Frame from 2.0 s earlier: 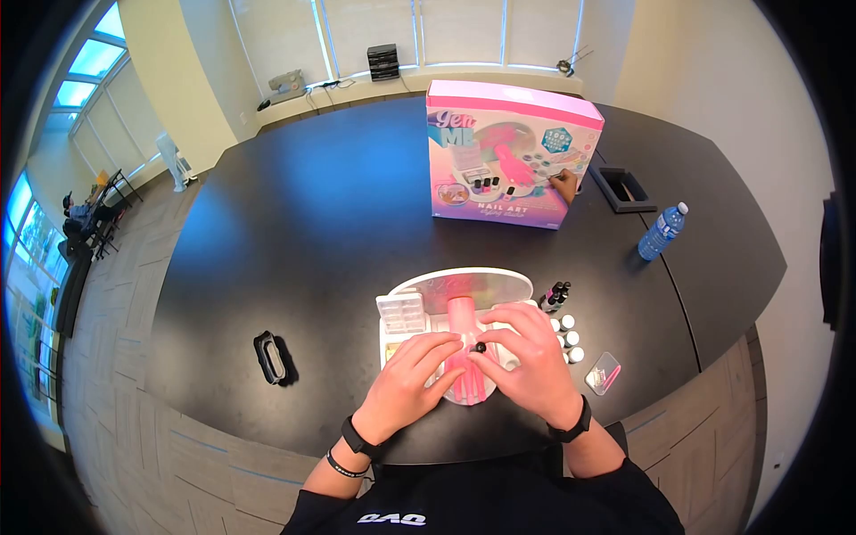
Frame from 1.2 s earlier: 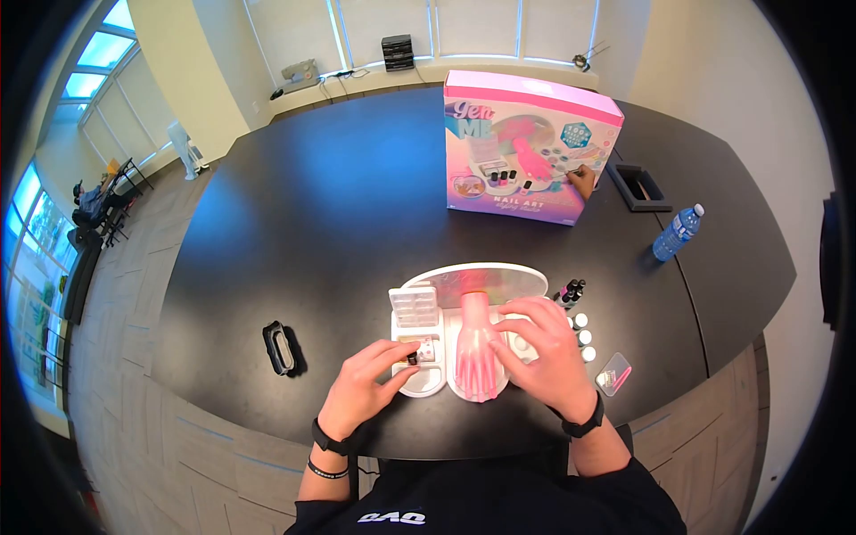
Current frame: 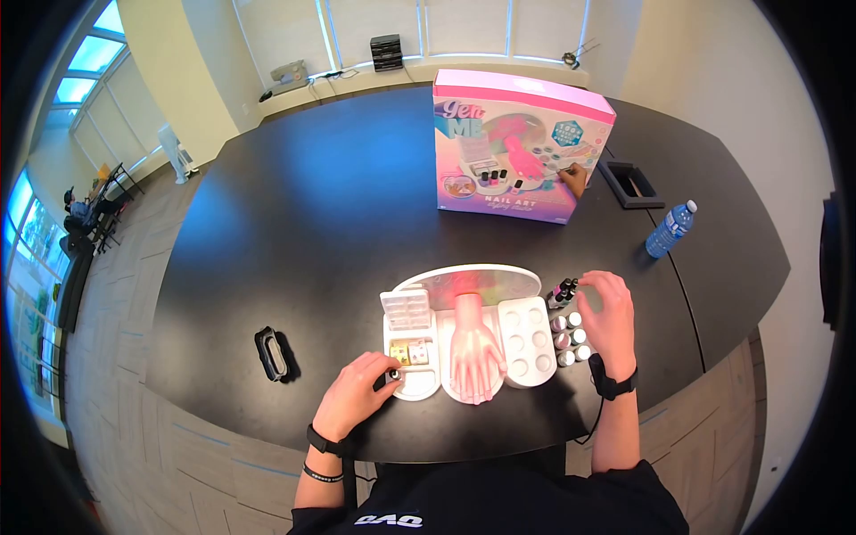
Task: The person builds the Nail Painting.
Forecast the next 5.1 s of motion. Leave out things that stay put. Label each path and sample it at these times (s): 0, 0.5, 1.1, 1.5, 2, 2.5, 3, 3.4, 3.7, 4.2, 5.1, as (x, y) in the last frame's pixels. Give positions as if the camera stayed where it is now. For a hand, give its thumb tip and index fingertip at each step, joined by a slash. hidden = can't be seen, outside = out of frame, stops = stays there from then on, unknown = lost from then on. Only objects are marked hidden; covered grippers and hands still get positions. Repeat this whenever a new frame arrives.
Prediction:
pink nail polish bottle with black cap: (562, 294) (562, 294) (562, 293) (563, 282) (563, 285) (510, 339) (461, 375) (441, 372) (419, 372) (410, 376) (406, 376)
left hand: (401, 379)/(396, 367) (401, 379)/(399, 364) (399, 383)/(397, 363) (396, 384)/(394, 360) (402, 378)/(394, 347) (442, 387)/(440, 355) (460, 382)/(461, 348) (446, 378)/(445, 357) (425, 377)/(422, 360) (415, 379)/(414, 365) (412, 378)/(409, 367)
right hand: (581, 292)/(583, 283) (573, 280)/(573, 271) (567, 280)/(567, 268) (569, 275)/(570, 255) (569, 281)/(573, 258) (517, 336)/(522, 308) (466, 377)/(462, 349) (466, 376)/(464, 352) (486, 360)/(486, 345) (554, 313)/(556, 303) (581, 287)/(580, 271)

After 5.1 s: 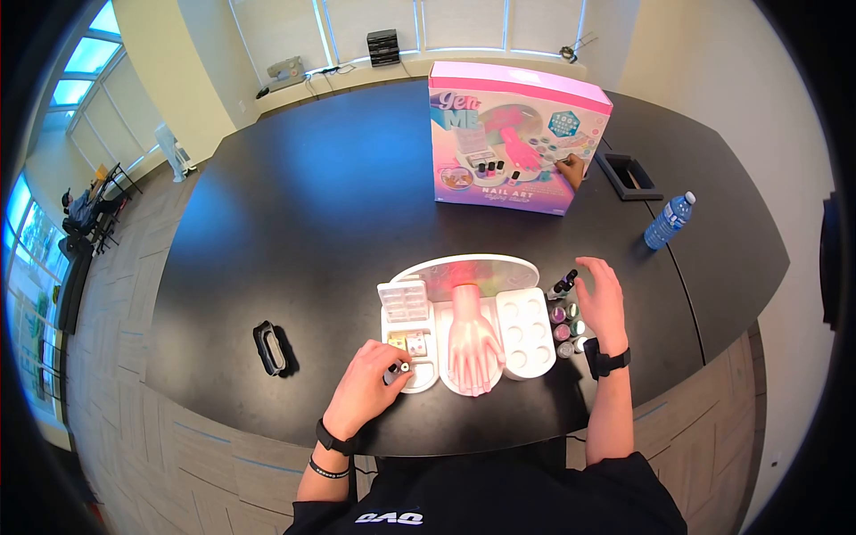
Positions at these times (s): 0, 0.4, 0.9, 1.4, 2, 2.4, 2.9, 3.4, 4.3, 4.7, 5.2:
purple nail polish bottle with black cap: (568, 280) (568, 280) (568, 283) (587, 277) (536, 307) (475, 345) (452, 363) (424, 363) (416, 367) stops
left hand: (410, 370)/(407, 359) (409, 371)/(407, 360) (408, 378)/(409, 352) (409, 380)/(407, 343) (417, 365)/(412, 330) (446, 367)/(451, 331) (448, 374)/(454, 348) (426, 370)/(425, 354) (417, 371)/(415, 358) (417, 372)/(417, 356) (417, 376)/(418, 351)
right hand: (579, 277)/(578, 261) (582, 277)/(570, 268) (581, 279)/(570, 270) (597, 275)/(590, 261) (544, 306)/(551, 285) (484, 343)/(492, 313) (454, 366)/(458, 338) (470, 357)/(470, 338) (558, 299)/(561, 288) (576, 282)/(580, 271) (562, 288)/(565, 273)

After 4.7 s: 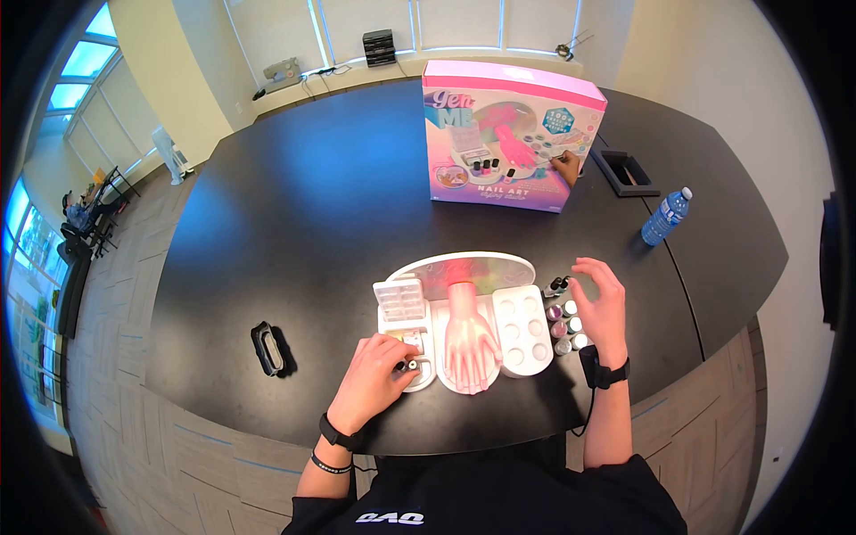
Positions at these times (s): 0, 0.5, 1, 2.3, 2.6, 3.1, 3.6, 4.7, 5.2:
light nail polish bottle with black cap: (551, 289) (552, 288) (557, 282) (465, 362) (452, 370) (433, 373) (403, 376) (395, 381) (397, 380)
left hand: (414, 370)/(413, 354) (414, 375)/(415, 350) (416, 377)/(414, 347) (454, 378)/(453, 349) (446, 379)/(445, 355) (429, 380)/(433, 358) (404, 379)/(405, 363) (396, 385)/(398, 373) (397, 385)/(398, 373)
right hand: (572, 278)/(576, 268) (558, 285)/(561, 269) (560, 282)/(564, 271) (466, 369)/(469, 350) (455, 378)/(457, 357) (480, 355)/(480, 334) (562, 294)/(564, 268) (567, 284)/(568, 276) (568, 282)/(572, 274)

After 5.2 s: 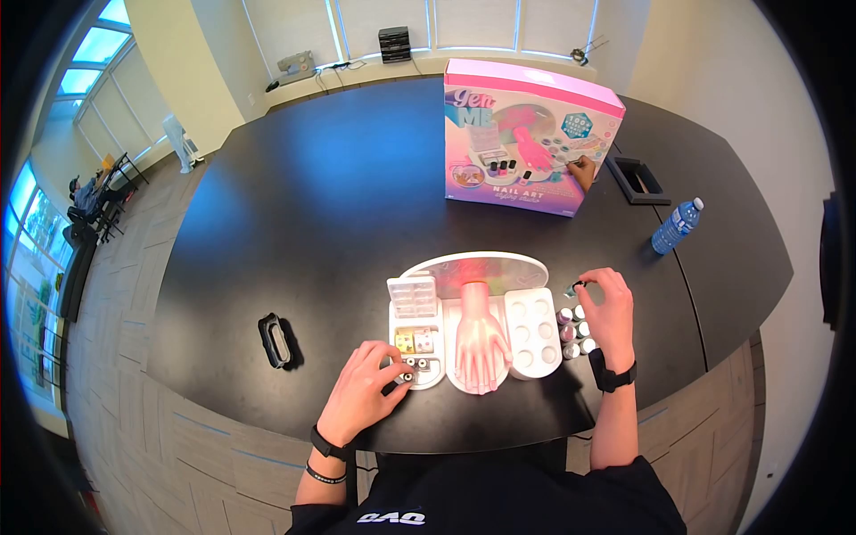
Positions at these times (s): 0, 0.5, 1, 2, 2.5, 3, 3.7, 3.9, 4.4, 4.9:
teal nail polish bottle with black cap: (574, 288) (534, 314) (473, 351) (428, 376) (421, 377) stops
left hand: (406, 382)/(408, 371) (411, 382)/(409, 369) (446, 372)/(445, 348) (428, 380)/(427, 364) (421, 385)/(419, 370) (421, 384)/(417, 372) (413, 377)/(408, 361) (401, 362)/(398, 352) (391, 354)/(391, 347) (388, 349)/(392, 340)
right hand: (580, 286)/(585, 278) (542, 312)/(548, 303) (481, 352)/(485, 339) (483, 356)/(487, 345) (489, 355)/(491, 347) unknown

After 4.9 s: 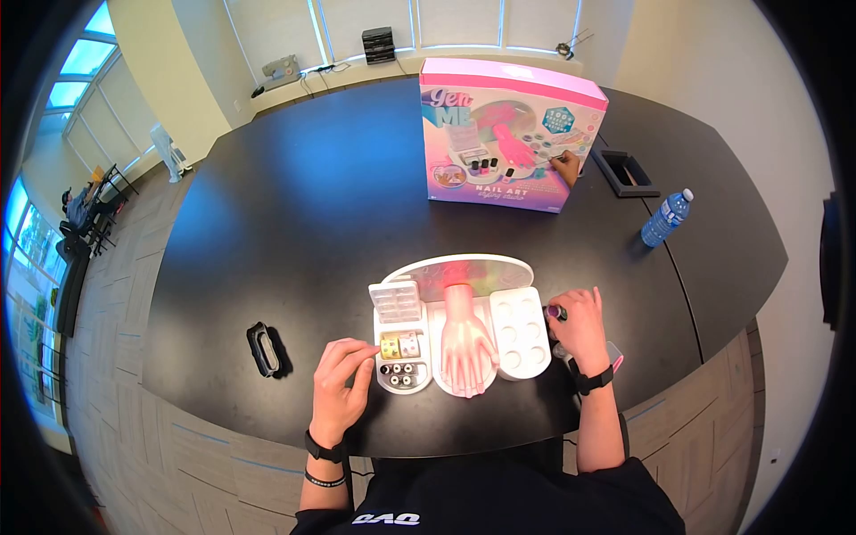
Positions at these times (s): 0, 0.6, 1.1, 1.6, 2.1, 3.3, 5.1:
purple glitter jar: (552, 310) (533, 305) (508, 308) stops
green glitter jar: (566, 312) (566, 312) (566, 312) (566, 312) hidden (569, 310) (529, 304)
right hand: (553, 313)/(551, 304) (532, 307)/(534, 298) (508, 312)/(509, 297) (505, 312)/(505, 297) (511, 312)/(513, 295) (568, 313)/(572, 300) (537, 311)/(540, 293)

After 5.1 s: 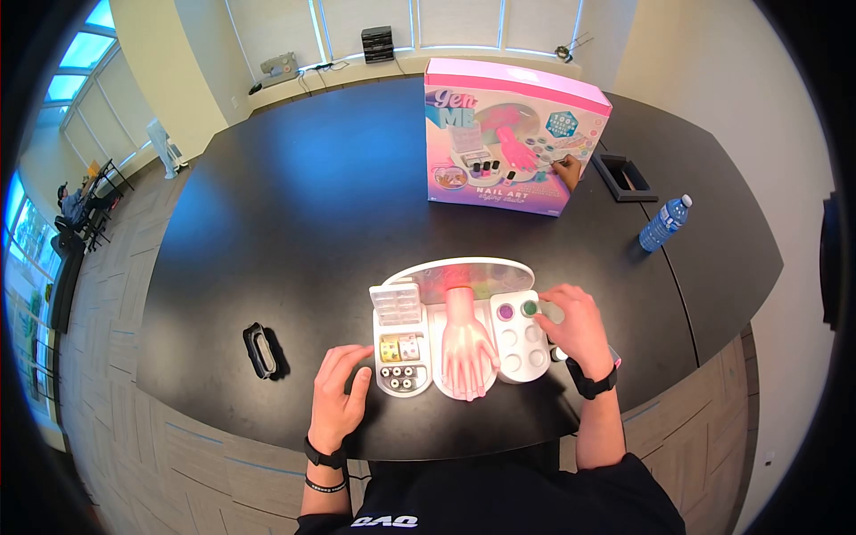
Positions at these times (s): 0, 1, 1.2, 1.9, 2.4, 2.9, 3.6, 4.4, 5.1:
pink glitter jar: hidden (555, 331) (555, 331) (531, 328) (510, 337) stops
teal glitter jar: (573, 331) (573, 331) (573, 331) (573, 331) (573, 331) (573, 331) (573, 331) (573, 330) (556, 326)
right hand: (537, 314)/(540, 296) (556, 330)/(558, 319) (556, 333)/(559, 322) (532, 331)/(536, 319) (512, 342)/(512, 330) (511, 340)/(510, 329) (553, 333)/(555, 317) (571, 335)/(577, 323) (552, 333)/(556, 317)

